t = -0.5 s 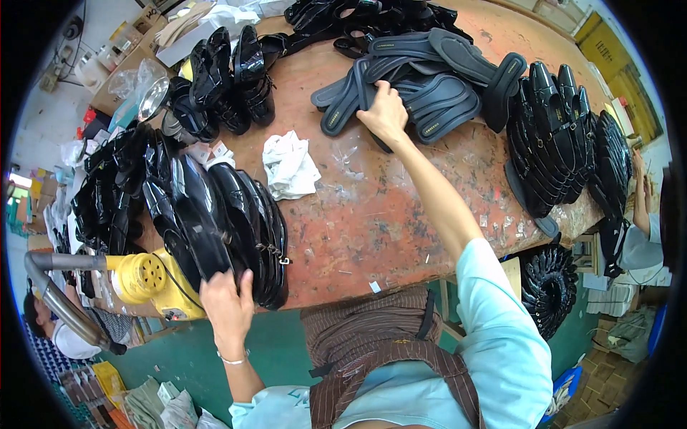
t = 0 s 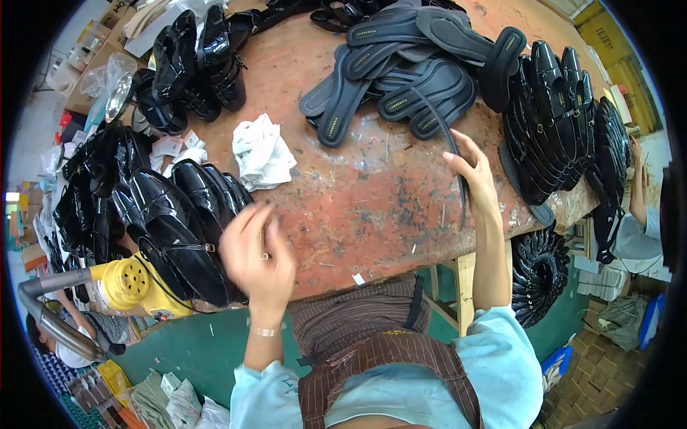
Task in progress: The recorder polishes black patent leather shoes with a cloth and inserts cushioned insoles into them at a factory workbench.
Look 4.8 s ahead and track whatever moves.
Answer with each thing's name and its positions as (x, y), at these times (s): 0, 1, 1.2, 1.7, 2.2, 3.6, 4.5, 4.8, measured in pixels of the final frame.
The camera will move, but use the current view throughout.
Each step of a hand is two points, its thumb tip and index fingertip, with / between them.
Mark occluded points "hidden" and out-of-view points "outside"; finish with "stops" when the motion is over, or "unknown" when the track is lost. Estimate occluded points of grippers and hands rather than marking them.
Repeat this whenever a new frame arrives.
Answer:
black cushioned insole: (450, 143) (444, 231) (438, 239) (462, 239) (413, 233) (360, 252) (368, 261) hidden
black patent leather shoe with buckle strap: hidden (332, 82) (313, 122) (340, 227) (342, 253) (335, 259) (370, 245) (367, 243)
left hand: (271, 223)/(265, 212) (318, 78)/(322, 58) (262, 80)/(277, 71) (321, 263)/(314, 234) (301, 288)/(298, 266) (299, 273)/(297, 255) (378, 300)/(335, 274) (381, 296)/(333, 269)
right hand: (445, 152)/(443, 133) (463, 222)/(435, 206) (457, 216)/(426, 214) (480, 225)/(453, 215) (409, 249)/(397, 234) (331, 280)/(309, 273) (374, 278)/(366, 253) (369, 247)/(367, 217)

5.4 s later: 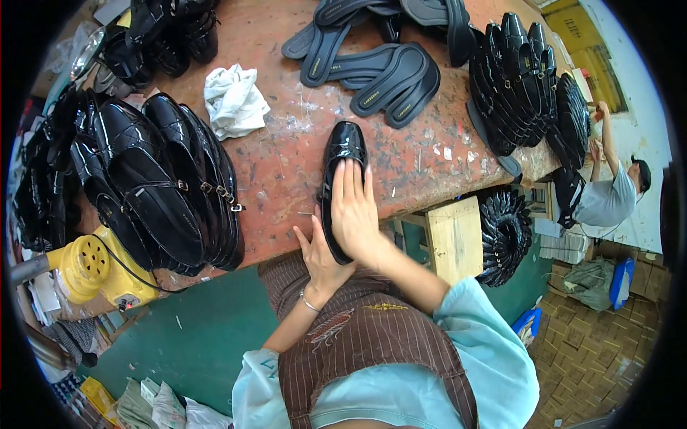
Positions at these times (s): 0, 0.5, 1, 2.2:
black patent leather shoe with buckle strap: (342, 188) (351, 179) (93, 257) (133, 203)
left hand: (358, 247)/(312, 217) (363, 239)/(328, 206) (152, 296)/(124, 315) (124, 282)/(97, 308)
right hand: (334, 194)/(343, 168) (344, 165)/(345, 160) (403, 141)/(388, 125) (488, 123)/(530, 116)

